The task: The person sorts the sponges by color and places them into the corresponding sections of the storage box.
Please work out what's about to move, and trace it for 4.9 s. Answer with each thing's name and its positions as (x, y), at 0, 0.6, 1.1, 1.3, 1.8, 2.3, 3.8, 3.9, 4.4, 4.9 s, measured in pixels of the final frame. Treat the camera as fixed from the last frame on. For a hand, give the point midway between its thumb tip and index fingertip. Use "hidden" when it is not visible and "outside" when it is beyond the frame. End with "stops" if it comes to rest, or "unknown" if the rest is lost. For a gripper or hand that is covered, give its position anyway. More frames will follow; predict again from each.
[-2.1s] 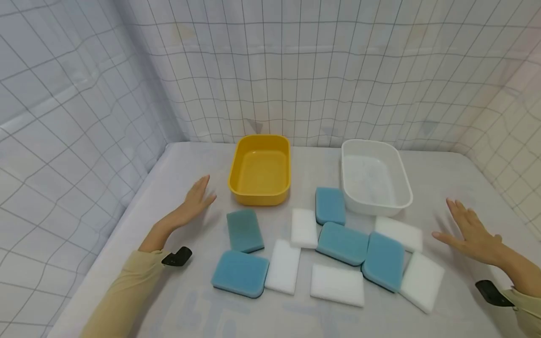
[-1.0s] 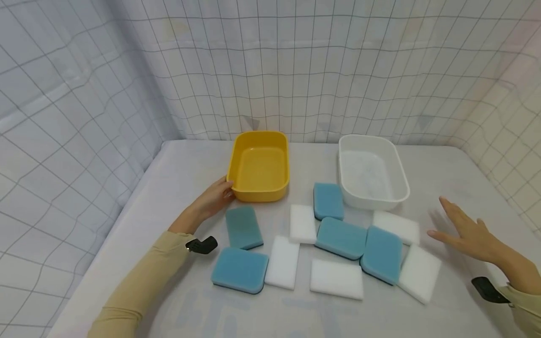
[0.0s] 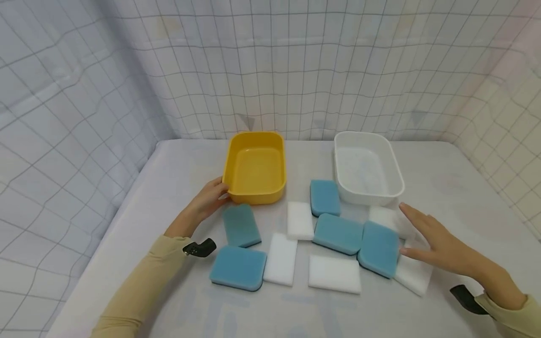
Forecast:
blue sponge: (379, 249) (379, 249) (377, 247) (378, 247) (381, 251) (389, 250) (333, 200) (330, 196) (321, 183) (304, 181)
right hand: (392, 227) (369, 247) (364, 250) (365, 250) (368, 253) (378, 255) (325, 203) (321, 199) (313, 186) (295, 183)

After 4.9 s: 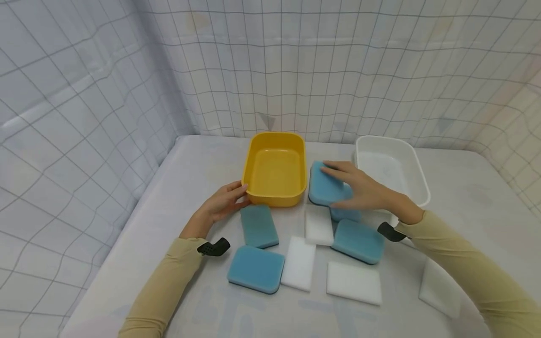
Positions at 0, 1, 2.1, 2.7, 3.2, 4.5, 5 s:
blue sponge: (327, 185) (303, 178) (278, 174) stops
right hand: (317, 187) (295, 181) (287, 177) (296, 181) (306, 188) (324, 201) (322, 201)

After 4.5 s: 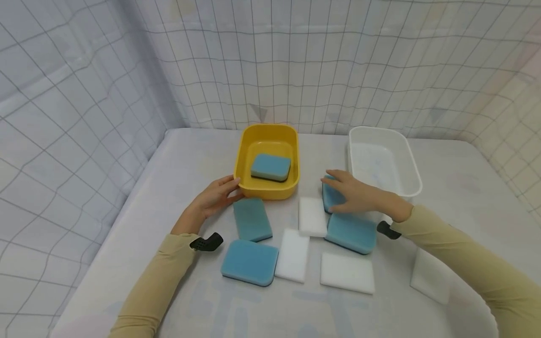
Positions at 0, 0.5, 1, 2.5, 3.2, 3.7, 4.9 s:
blue sponge: (335, 195) (334, 195) (333, 196) (324, 172) (296, 161) (280, 158) (269, 172)
right hand: (317, 194) (315, 194) (314, 196) (307, 175) (279, 165) (263, 161) (264, 167)

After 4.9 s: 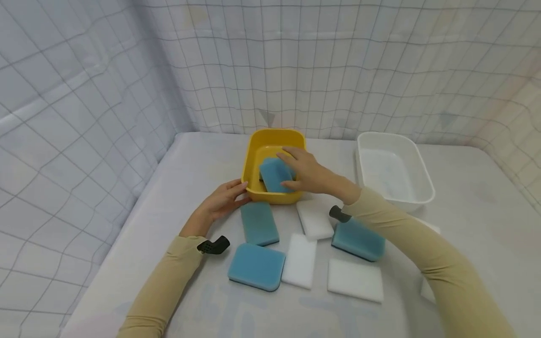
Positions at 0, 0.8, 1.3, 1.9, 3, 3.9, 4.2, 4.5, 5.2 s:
blue sponge: (358, 240) (358, 240) (358, 240) (358, 240) (358, 240) (360, 237) (360, 237) (360, 235) (361, 229)
right hand: (272, 171) (300, 177) (314, 186) (330, 199) (348, 226) (353, 237) (352, 237) (353, 236) (356, 230)

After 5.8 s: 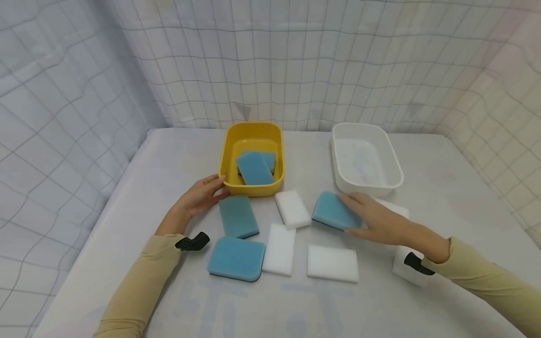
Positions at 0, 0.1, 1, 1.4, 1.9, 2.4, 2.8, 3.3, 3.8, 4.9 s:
blue sponge: (337, 211) (337, 209) (316, 183) (304, 169) (294, 158) (286, 150) (282, 143) (275, 138) (267, 138) (258, 138)
right hand: (333, 212) (333, 210) (313, 183) (299, 170) (291, 160) (283, 151) (278, 145) (273, 140) (264, 140) (255, 137)

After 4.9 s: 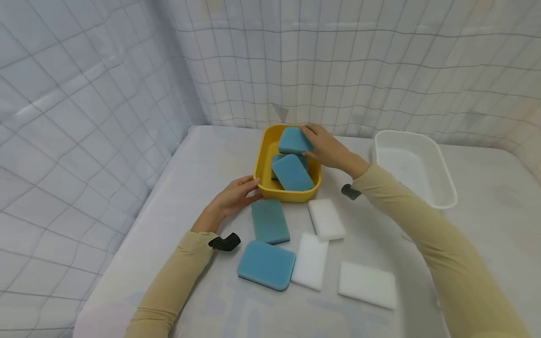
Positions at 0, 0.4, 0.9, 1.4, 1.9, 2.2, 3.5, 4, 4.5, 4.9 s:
right hand: (293, 140) (292, 138) (296, 140) (298, 145) (297, 149) (296, 157) (291, 191) (287, 203) (280, 223) (272, 239)

